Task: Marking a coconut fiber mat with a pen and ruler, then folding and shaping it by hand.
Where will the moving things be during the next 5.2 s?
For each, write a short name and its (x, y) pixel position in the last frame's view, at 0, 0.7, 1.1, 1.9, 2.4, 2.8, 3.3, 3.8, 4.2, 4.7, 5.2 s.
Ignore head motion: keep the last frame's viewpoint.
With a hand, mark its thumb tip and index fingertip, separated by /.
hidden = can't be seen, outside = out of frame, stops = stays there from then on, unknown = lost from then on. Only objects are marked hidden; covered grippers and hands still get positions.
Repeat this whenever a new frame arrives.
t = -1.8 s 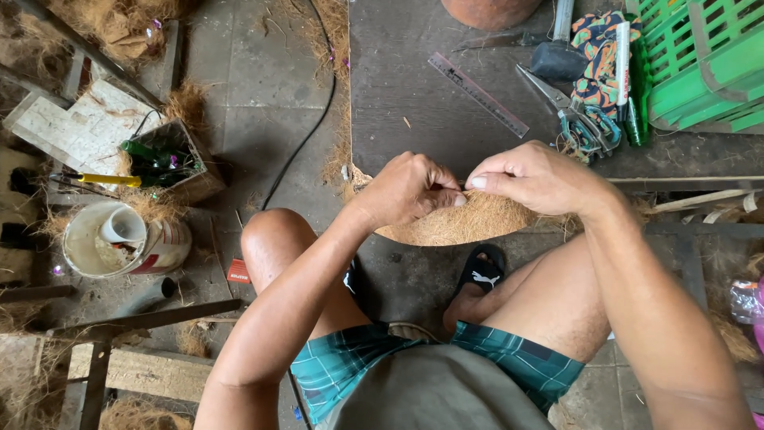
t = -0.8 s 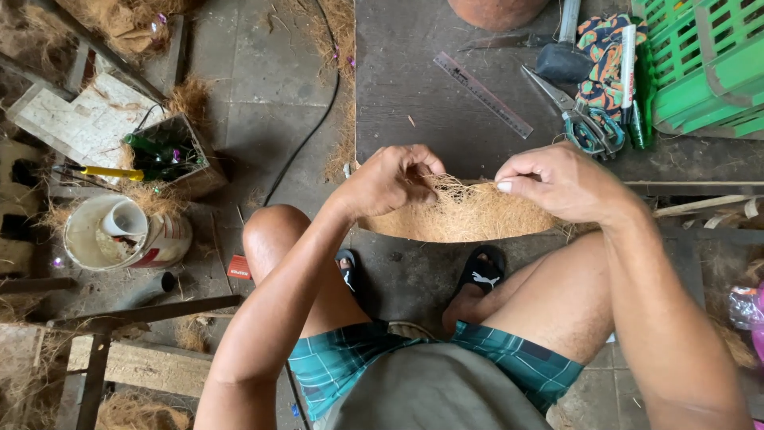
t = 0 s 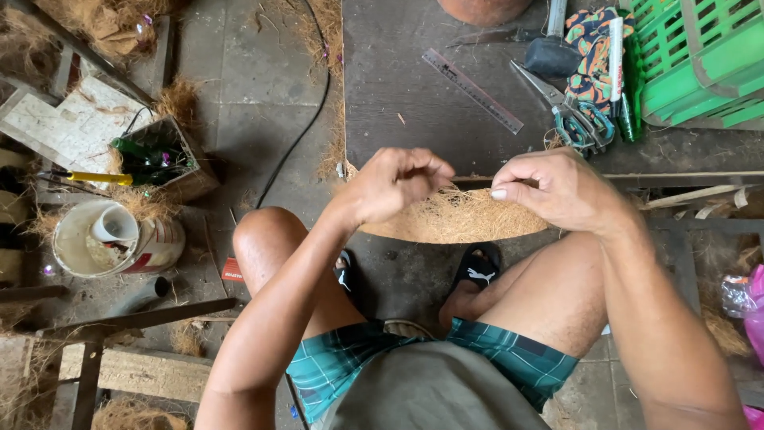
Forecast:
brown coconut fiber mat strip: (463, 217) (468, 227) (470, 224) (483, 217) (408, 142) (448, 164) (421, 151) (412, 143) (406, 148) (400, 152) (395, 151)
left hand: (431, 186)/(450, 180) (478, 202)/(480, 198) (473, 208)/(476, 194) (433, 210)/(446, 176) (378, 83)/(398, 103) (403, 138)/(414, 100) (399, 124)/(410, 94) (353, 98)/(367, 64) (350, 130)/(363, 104) (375, 126)/(385, 113) (377, 130)/(386, 123)
right hand: (495, 188)/(489, 192) (491, 189)/(485, 194) (491, 184)/(481, 188) (510, 186)/(504, 186) (450, 135)/(455, 147) (445, 142)/(446, 143) (427, 133)/(425, 113) (427, 130)/(416, 126) (415, 131)/(412, 112) (411, 129)/(406, 132) (413, 139)/(404, 140)

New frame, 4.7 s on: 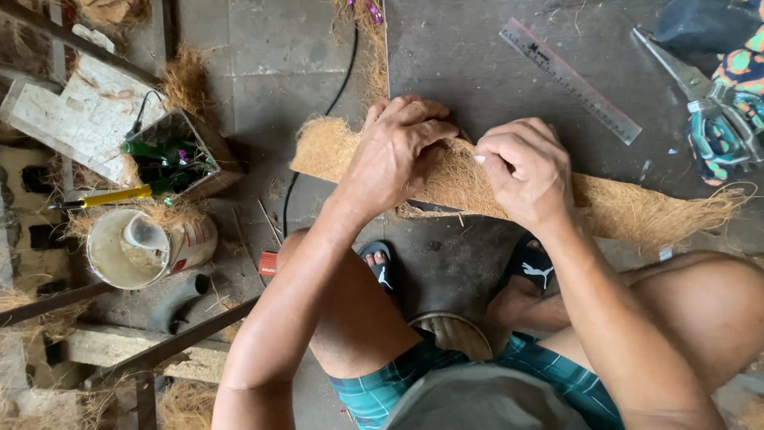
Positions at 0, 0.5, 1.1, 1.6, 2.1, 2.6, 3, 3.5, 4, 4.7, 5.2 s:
brown coconut fiber mat strip: (472, 185) (465, 186) (470, 185) (476, 187) (511, 187) (495, 185) (486, 184) (503, 184) (507, 187) (507, 187) (519, 186)
left hand: (438, 150)/(453, 134) (440, 156)/(454, 148) (441, 163)/(455, 156) (459, 179)/(469, 162) (475, 193)/(486, 159) (472, 191)/(486, 162) (473, 193)/(481, 155) (473, 192)/(478, 160) (466, 201)/(498, 157) (467, 198)/(499, 157) (471, 191)/(498, 160)
right hand: (487, 150)/(480, 158) (489, 167)/(477, 170) (486, 173)/(477, 173) (489, 172)/(480, 177) (565, 182)/(561, 159) (498, 198)/(493, 164) (481, 208)/(481, 162) (546, 176)/(553, 134) (528, 192)/(520, 163) (524, 214)/(514, 160) (559, 204)/(547, 152)

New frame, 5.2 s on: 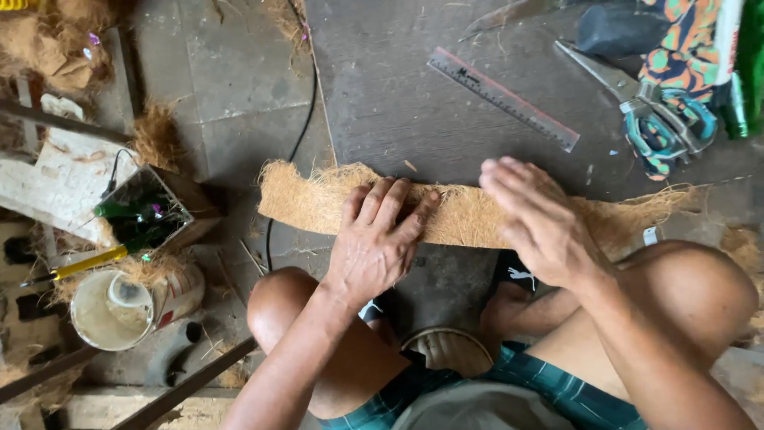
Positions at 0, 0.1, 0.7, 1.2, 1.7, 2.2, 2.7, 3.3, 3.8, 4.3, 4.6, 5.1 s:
brown coconut fiber mat strip: (460, 217) (461, 217) (454, 222) (436, 226) (436, 255) (447, 274) (436, 296) (456, 324) (451, 324) (448, 323) (430, 324) (382, 345)
left hand: (416, 227)/(436, 195) (416, 226)/(434, 195) (415, 226)/(433, 197) (410, 193)/(419, 187) (411, 220)/(417, 214) (413, 244)/(417, 239) (422, 286)/(427, 277) (443, 301)/(445, 293) (417, 292)/(425, 289) (419, 309)/(429, 284) (423, 309)/(424, 291) (355, 337)/(364, 316)
right hand: (500, 230)/(481, 181) (525, 188)/(508, 162) (474, 199)/(470, 196) (468, 207)/(471, 198) (444, 216)/(447, 227) (470, 242)/(471, 244) (469, 245)/(453, 244) (477, 275)/(450, 261) (486, 285)/(489, 290) (484, 321)/(465, 266) (458, 289)/(448, 282) (416, 308)/(405, 307)

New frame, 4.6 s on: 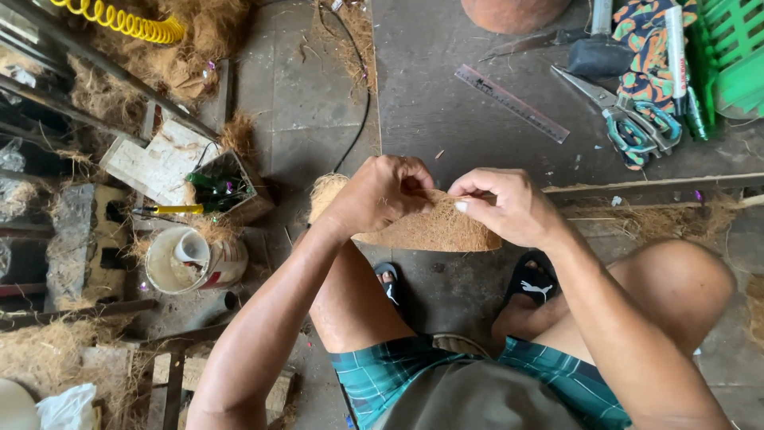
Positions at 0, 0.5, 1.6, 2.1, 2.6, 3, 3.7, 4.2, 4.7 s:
brown coconut fiber mat strip: (436, 227) (398, 242) (431, 187) (447, 180) (439, 184) (434, 177) (446, 191) (449, 191) (455, 192)
left hand: (431, 209)/(433, 196) (380, 232)/(388, 218) (422, 204)/(404, 167) (447, 194)/(426, 154) (461, 198)/(422, 160) (465, 195)/(421, 158) (471, 208)/(418, 156) (477, 214)/(421, 156) (481, 212)/(430, 158)
right hand: (459, 204)/(452, 199) (426, 212)/(418, 217) (482, 216)/(470, 219) (471, 209)/(467, 213) (480, 212)/(463, 207) (470, 222)/(466, 221) (500, 211)/(480, 217) (480, 220)/(477, 229) (494, 215)/(486, 221)

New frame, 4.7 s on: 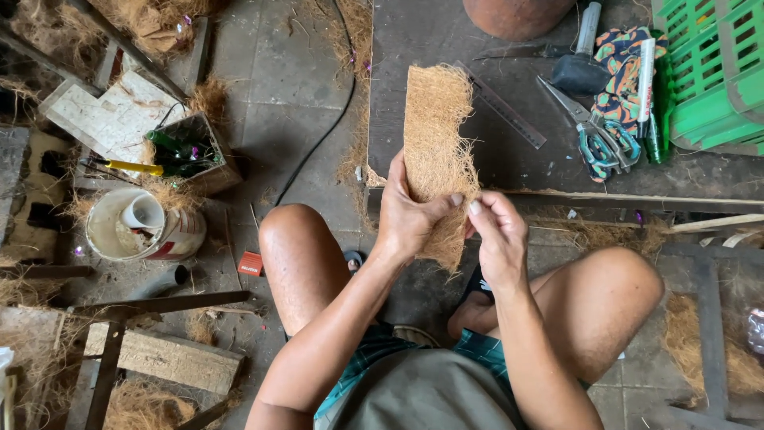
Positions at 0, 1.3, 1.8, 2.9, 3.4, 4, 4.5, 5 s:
brown coconut fiber mat strip: (439, 177) (437, 173) (425, 168) (442, 167) (450, 173) (454, 180) (437, 171) (428, 166)
left hand: (463, 198)/(418, 140) (460, 195)/(423, 148) (460, 187)/(413, 144) (471, 197)/(433, 151) (481, 206)/(443, 156) (482, 211)/(449, 158) (474, 192)/(427, 152) (466, 179)/(415, 148)
right hand: (473, 204)/(464, 209) (482, 196)/(468, 195) (465, 208)/(460, 210) (472, 186)/(469, 184) (488, 183)/(481, 185) (501, 185)/(485, 184) (472, 206)/(472, 205) (474, 200)/(470, 198)

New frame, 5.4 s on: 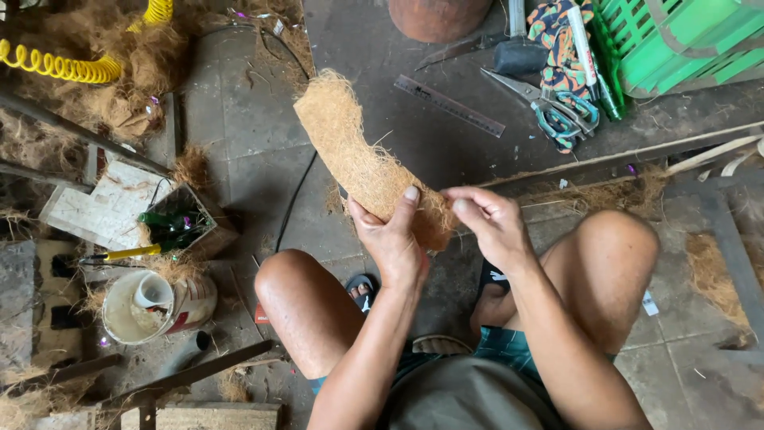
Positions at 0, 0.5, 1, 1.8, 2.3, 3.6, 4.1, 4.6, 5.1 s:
brown coconut fiber mat strip: (380, 183) (383, 184) (404, 182) (426, 184) (424, 183) (410, 188) (415, 187) (377, 178) (373, 168)
left hand: (417, 186)/(363, 172) (420, 188)/(368, 171) (440, 197)/(391, 169) (457, 210)/(413, 171) (453, 209)/(410, 170) (443, 207)/(405, 180) (446, 207)/(408, 177) (399, 185)/(361, 161) (402, 184)/(367, 159)
right hand: (453, 204)/(445, 192) (446, 195)/(437, 189) (459, 174)/(440, 173) (464, 173)/(458, 175) (467, 170)/(456, 171) (444, 175)/(435, 180) (445, 164)/(433, 172) (465, 169)/(435, 178) (403, 182)/(414, 184)

